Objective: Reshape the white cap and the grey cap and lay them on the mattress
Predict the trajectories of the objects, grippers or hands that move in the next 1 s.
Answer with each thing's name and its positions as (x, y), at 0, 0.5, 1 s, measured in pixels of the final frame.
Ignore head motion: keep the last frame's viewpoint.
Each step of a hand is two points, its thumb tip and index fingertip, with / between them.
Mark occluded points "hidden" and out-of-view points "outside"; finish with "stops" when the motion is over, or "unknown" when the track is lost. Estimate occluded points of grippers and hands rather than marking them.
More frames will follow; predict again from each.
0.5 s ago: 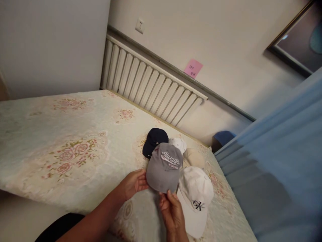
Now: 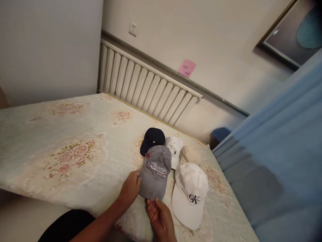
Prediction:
left hand: (139, 178)/(142, 173) (131, 200)/(137, 190) (125, 225)/(134, 208)
right hand: (155, 197)/(157, 200) (154, 210)/(153, 214) outside/(166, 240)

